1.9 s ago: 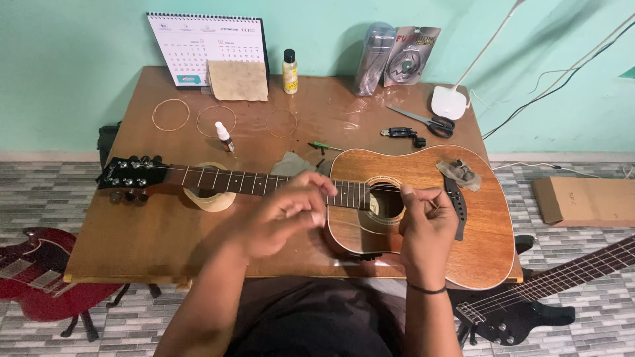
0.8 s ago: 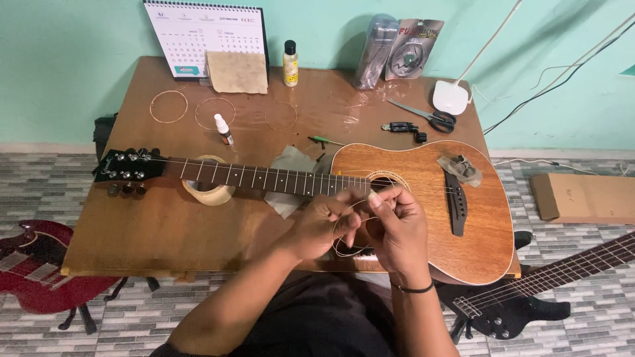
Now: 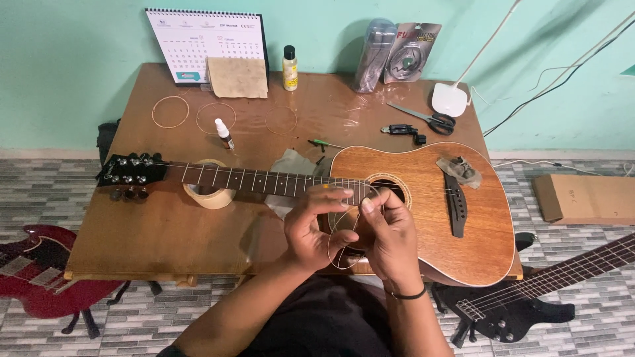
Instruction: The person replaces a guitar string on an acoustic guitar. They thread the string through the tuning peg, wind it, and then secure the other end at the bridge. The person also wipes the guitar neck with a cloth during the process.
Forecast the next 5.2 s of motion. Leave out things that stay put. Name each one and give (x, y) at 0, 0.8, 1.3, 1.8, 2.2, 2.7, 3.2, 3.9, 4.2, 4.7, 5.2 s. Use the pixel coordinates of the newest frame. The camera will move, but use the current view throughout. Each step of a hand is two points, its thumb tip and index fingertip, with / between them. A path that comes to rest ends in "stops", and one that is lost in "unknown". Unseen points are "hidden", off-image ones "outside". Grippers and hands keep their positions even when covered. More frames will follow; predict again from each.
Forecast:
thin metal guitar string: (347, 236) (363, 228) (362, 234) (336, 263) (346, 248) (358, 243) (359, 245) (352, 235) (360, 214) (350, 205) (369, 230)
left hand: (361, 238)/(346, 210) (328, 195)/(360, 184) (313, 198)/(327, 209) (365, 295)/(371, 302) (346, 236)/(348, 234) (329, 205)/(348, 200) (322, 181)/(333, 189) (319, 179)/(332, 187) (340, 193)/(347, 196) (235, 148)/(248, 160) (338, 206)/(342, 195)
right hand: (365, 200)/(370, 209) (389, 191)/(393, 200) (406, 185)/(407, 193) (340, 220)/(347, 226) (357, 201)/(364, 209) (382, 191)/(388, 198) (420, 192)/(403, 201) (401, 231)/(407, 251) (380, 201)/(390, 239) (455, 205)/(447, 195) (443, 192)/(435, 190)

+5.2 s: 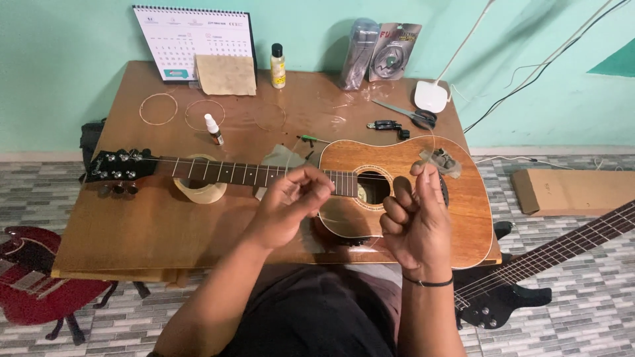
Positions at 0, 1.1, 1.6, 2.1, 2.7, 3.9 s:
thin metal guitar string: (357, 213) (371, 219) (316, 198) (329, 209) (329, 211) (336, 220)
left hand: (328, 191)/(331, 182) (343, 208)/(345, 225) (237, 150)/(267, 180) (305, 205)/(316, 181) (335, 236)/(341, 196) (434, 178)/(432, 176)
right hand: (424, 175)/(417, 174) (428, 183)/(422, 173) (318, 242)/(321, 223) (361, 218)/(357, 213) (355, 223)/(348, 224) (455, 188)/(455, 180)

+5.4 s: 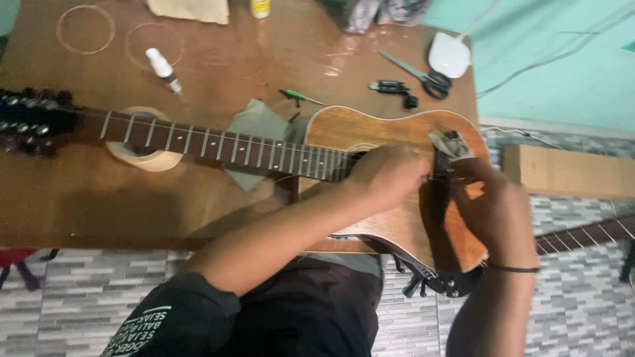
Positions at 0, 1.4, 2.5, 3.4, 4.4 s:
thin metal guitar string: (322, 180) (276, 145) (307, 167) (317, 168) (302, 163)
small black bridge pin: hidden (250, 91) (417, 176) (429, 187) (471, 190)
left hand: (407, 175)/(404, 188) (316, 163)/(309, 169) (331, 172)/(330, 172) (398, 180)/(393, 177) (444, 183)/(439, 184)
right hand: (459, 185)/(452, 168) (266, 95)/(249, 97) (425, 187)/(431, 180) (425, 196)/(433, 189) (474, 191)/(482, 186)

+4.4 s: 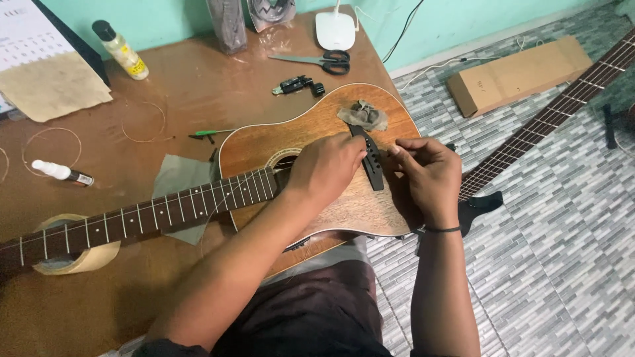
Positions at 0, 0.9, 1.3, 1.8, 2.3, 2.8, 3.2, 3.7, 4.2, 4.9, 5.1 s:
small black bridge pin: (389, 150) (368, 144) (368, 146) (367, 144) (366, 142) (379, 145) (379, 147) (376, 145) (372, 144) stops
left hand: (359, 156)/(357, 158) (357, 152)/(355, 158) (356, 155)/(357, 158) (358, 156)/(355, 160) (356, 157)/(355, 160) (363, 148)/(366, 148) (365, 150)/(366, 146) (365, 149)/(366, 147) (363, 152)/(367, 150) (359, 151)/(352, 159) (360, 152)/(353, 158)
right hand: (391, 149)/(397, 141) (374, 147)/(379, 141) (370, 150)/(376, 148) (374, 148)/(378, 143) (376, 151)/(372, 141) (389, 146)/(392, 139) (385, 145)/(391, 138) (383, 145)/(386, 137) (380, 149)/(378, 140) (377, 147)/(381, 142) (374, 146)/(381, 138)

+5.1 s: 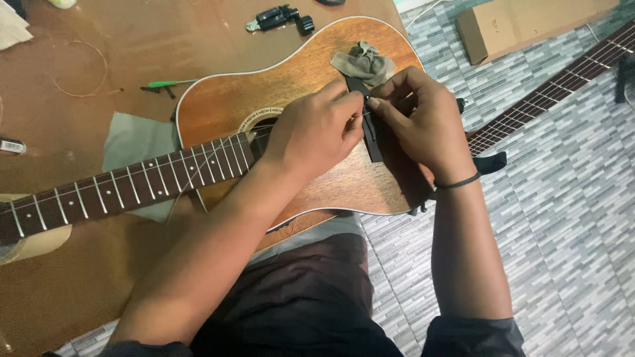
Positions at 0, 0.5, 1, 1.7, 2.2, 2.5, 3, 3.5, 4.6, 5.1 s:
thin metal guitar string: (187, 186) (194, 177) (187, 188) (188, 185) (189, 173) (208, 154) (224, 127) (221, 140) (160, 174) outside
small crumpled grey cloth: (363, 63) (366, 66) (367, 103) (370, 110) (370, 104) (370, 103) (367, 102) (366, 75) (248, 50) (248, 50)
left hand: (357, 115)/(348, 123) (352, 117)/(344, 126) (359, 119)/(355, 117) (360, 115)/(360, 108) (368, 125)/(369, 104) (372, 121)/(365, 114) (363, 122)/(360, 118) (345, 126)/(348, 132) (25, 244)/(35, 234) outside
right hand: (374, 106)/(384, 96) (378, 72)/(382, 70) (379, 108)/(381, 102) (380, 113)/(381, 97) (382, 107)/(383, 106) (381, 112)/(384, 106) (374, 116)/(381, 113) (388, 60)/(389, 73) (329, 145)/(318, 138) outside

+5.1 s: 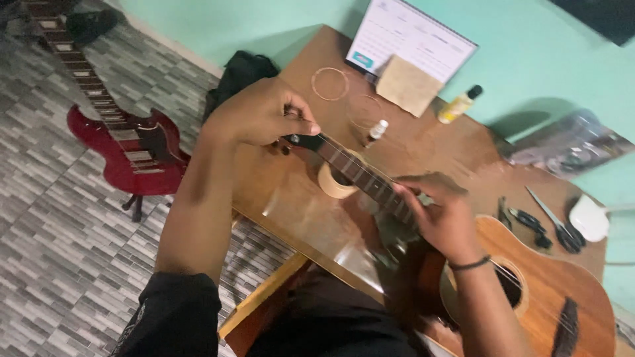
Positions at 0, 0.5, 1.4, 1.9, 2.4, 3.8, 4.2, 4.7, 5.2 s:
thin metal guitar string: (357, 161) (351, 158) (318, 140) (319, 142) (316, 142) (313, 138) (318, 139) stops
left hand: (312, 132)/(310, 136) (279, 108)/(280, 91) (264, 97)/(252, 86) (264, 95)/(271, 93) (266, 91)/(268, 100) (260, 84)/(262, 79) (263, 83)/(264, 86) (271, 89)/(271, 84) (271, 96)/(268, 102)
right hand: (398, 185)/(393, 177) (289, 112)/(288, 112) (279, 101)/(284, 106) (288, 99)/(288, 99) (285, 98)/(287, 97) (275, 98)/(274, 98) (283, 100)/(275, 100) (272, 97)/(278, 96) (285, 98)/(279, 92)

